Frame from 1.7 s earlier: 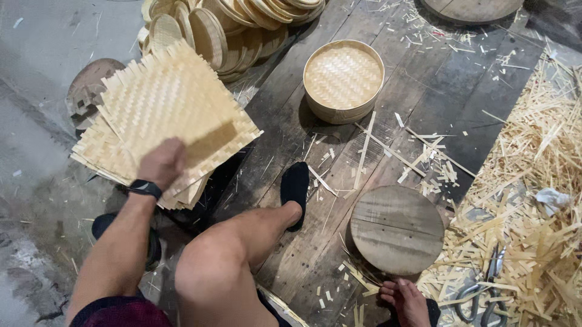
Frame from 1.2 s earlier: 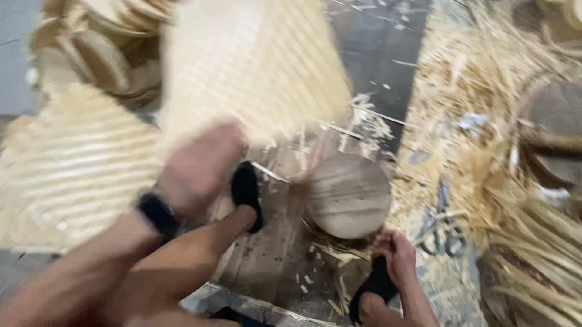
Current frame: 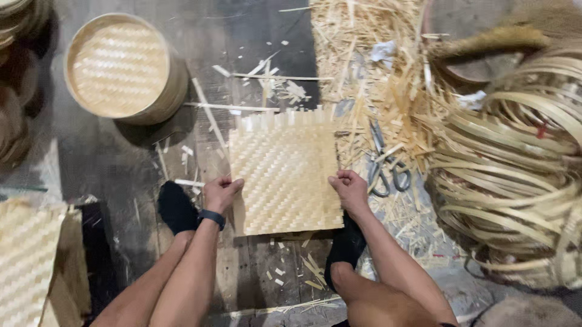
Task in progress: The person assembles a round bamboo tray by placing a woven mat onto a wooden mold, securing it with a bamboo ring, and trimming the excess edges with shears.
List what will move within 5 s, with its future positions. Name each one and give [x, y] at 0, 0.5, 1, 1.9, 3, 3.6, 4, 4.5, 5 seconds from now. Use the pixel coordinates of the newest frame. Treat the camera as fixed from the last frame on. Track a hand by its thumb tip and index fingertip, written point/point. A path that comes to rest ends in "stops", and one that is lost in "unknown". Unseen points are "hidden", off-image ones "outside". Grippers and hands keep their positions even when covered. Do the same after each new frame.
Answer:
woven bamboo mat: [286, 173] [274, 165] [280, 159] [297, 167] stops
thin bamboo ring: hidden hidden outside [383, 190] [341, 224] [337, 213] [343, 263] [364, 277] [317, 161]
left hand: [240, 182]/[234, 184] [237, 174]/[229, 175] [244, 169]/[217, 163] [267, 121]/[302, 129] [291, 170]/[279, 196] [270, 165]/[267, 189] [282, 165]/[306, 208] [291, 171]/[298, 216] [222, 154]/[240, 162]
right hand: [330, 180]/[336, 177] [574, 192]/outside outside [433, 280]/[433, 274] [397, 150]/[423, 179] [402, 143]/[418, 175] [307, 224]/[313, 210] [310, 223]/[316, 217] [419, 147]/[385, 150]

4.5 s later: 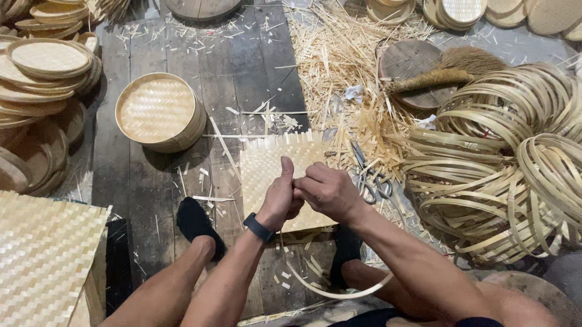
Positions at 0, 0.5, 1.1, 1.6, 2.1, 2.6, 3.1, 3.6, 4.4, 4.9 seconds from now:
thin bamboo ring: [341, 236] [299, 151] [295, 184] [296, 183] [292, 190] [283, 187] [278, 183] [281, 190] stops
left hand: [281, 158]/[287, 195] [230, 148]/[243, 154] [235, 140]/[241, 159] [232, 165]/[245, 175] [229, 166]/[236, 176] [241, 186]/[237, 181] [238, 191]/[236, 187] [241, 196]/[236, 190] [244, 200]/[238, 195] [243, 200]/[239, 197]
right hand: [297, 193]/[300, 187] [368, 136]/[347, 144] [356, 144]/[350, 164] [352, 143]/[349, 163] [327, 163]/[322, 154] [322, 176]/[323, 169] [316, 177]/[319, 171] [318, 180]/[321, 176] stops

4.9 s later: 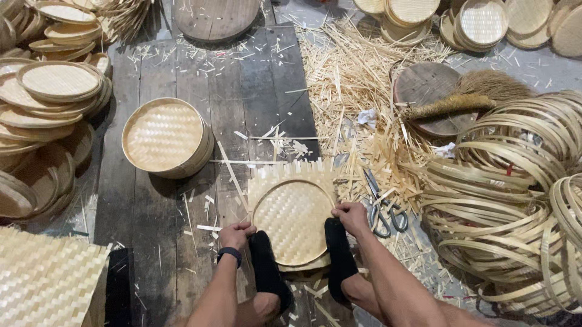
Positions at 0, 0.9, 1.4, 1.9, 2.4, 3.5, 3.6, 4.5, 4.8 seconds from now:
woven bamboo mat: [293, 218] [302, 213] [304, 213] [293, 224] [293, 218] [293, 223] [295, 223] [289, 230] [288, 229]
left hand: [254, 229]/[249, 225] [284, 180]/[285, 180] [287, 180]/[281, 174] [288, 178]/[286, 183] [290, 172]/[281, 186] [289, 173]/[283, 186] [289, 173]/[284, 184] [255, 192]/[254, 205] [250, 192]/[251, 201]
right hand: [334, 212]/[337, 209] [281, 269]/[280, 236] [281, 256]/[282, 238] [295, 180]/[297, 182] [310, 180]/[318, 182] [311, 177]/[313, 193] [311, 176]/[313, 192] [255, 183]/[273, 187] [254, 183]/[274, 186]

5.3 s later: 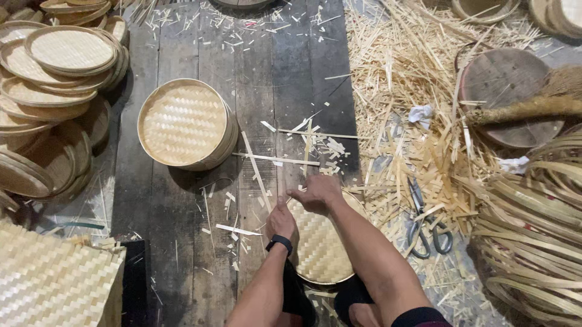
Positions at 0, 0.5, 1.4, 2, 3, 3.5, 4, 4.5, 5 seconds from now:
woven bamboo mat: [322, 241] [325, 226] [314, 240] [317, 234] [325, 236] [325, 242] stops
thin bamboo ring: [323, 236] [325, 226] [318, 246] [319, 241] [326, 240] [326, 243] stops
large metal shears: [424, 223] [424, 223] [416, 225] [419, 268] [374, 236] [381, 242] [380, 236] stops
left hand: [279, 198]/[283, 203] [304, 199]/[293, 195] [328, 285]/[313, 244] [336, 273]/[329, 220] [351, 254]/[324, 212] [345, 263]/[334, 216] [333, 277]/[344, 228] [339, 274]/[339, 220] [338, 268]/[329, 218]
right hand: [288, 192]/[307, 192] [477, 236]/[486, 230] [412, 253]/[428, 240] [418, 295]/[418, 277] [374, 242]/[392, 234] [377, 243]/[388, 238] [382, 244]/[395, 241] [386, 243]/[391, 232] [386, 243]/[397, 240]

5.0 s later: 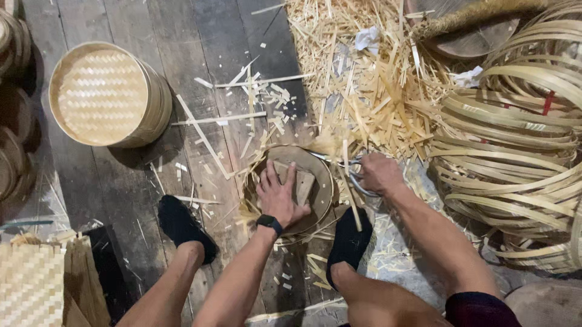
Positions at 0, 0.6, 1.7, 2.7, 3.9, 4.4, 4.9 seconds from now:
thin bamboo ring: [290, 190] [289, 194] [290, 197] [286, 199] [282, 203] stops
round wooden mold: [290, 189] [289, 193] [290, 197] [286, 199] [282, 203] stops
large metal shears: [348, 171] [335, 166] [336, 177] [337, 172] [341, 177] [339, 178] [336, 182]
left hand: [308, 209]/[291, 162] [295, 220]/[305, 173] [312, 211]/[290, 169] [301, 222]/[300, 176] [308, 219]/[285, 172] [301, 227]/[299, 181] [297, 233]/[305, 195]
right hand: [358, 176]/[370, 172] [353, 179]/[356, 174] [347, 189]/[356, 177] [346, 180]/[352, 168] [354, 185]/[361, 171] [348, 184]/[357, 170] [348, 191]/[349, 180]

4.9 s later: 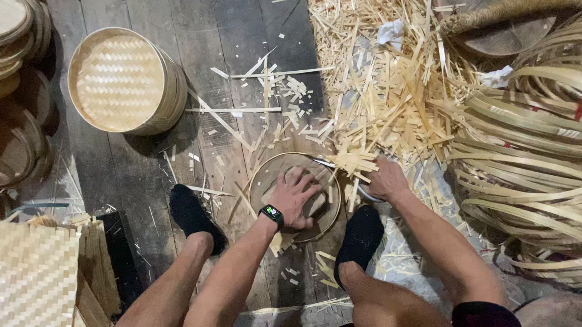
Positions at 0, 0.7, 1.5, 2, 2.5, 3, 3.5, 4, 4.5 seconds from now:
thin bamboo ring: [295, 197] [293, 198] [300, 196] [306, 200] [302, 198] [308, 182] [309, 184] [311, 172] [294, 164]
round wooden mold: [295, 196] [293, 197] [300, 197] [306, 201] [302, 199] [308, 182] [309, 184] [311, 172] [297, 165]
large metal shears: [350, 174] [334, 168] [405, 145] stops
left hand: [309, 224]/[318, 186] [303, 226]/[319, 190] [303, 155]/[294, 152] [317, 157]/[310, 153] [261, 188]/[261, 188] [261, 182]/[266, 185] [286, 216]/[289, 212] [300, 212]/[298, 208] [262, 190]/[260, 176]
right hand: [361, 184]/[363, 173] [343, 174]/[347, 164] [383, 166]/[403, 161] [344, 187]/[348, 190] [342, 190]/[345, 189] [352, 184]/[352, 186] [349, 191]/[349, 196] [348, 194]/[346, 194] [314, 215]/[332, 141]

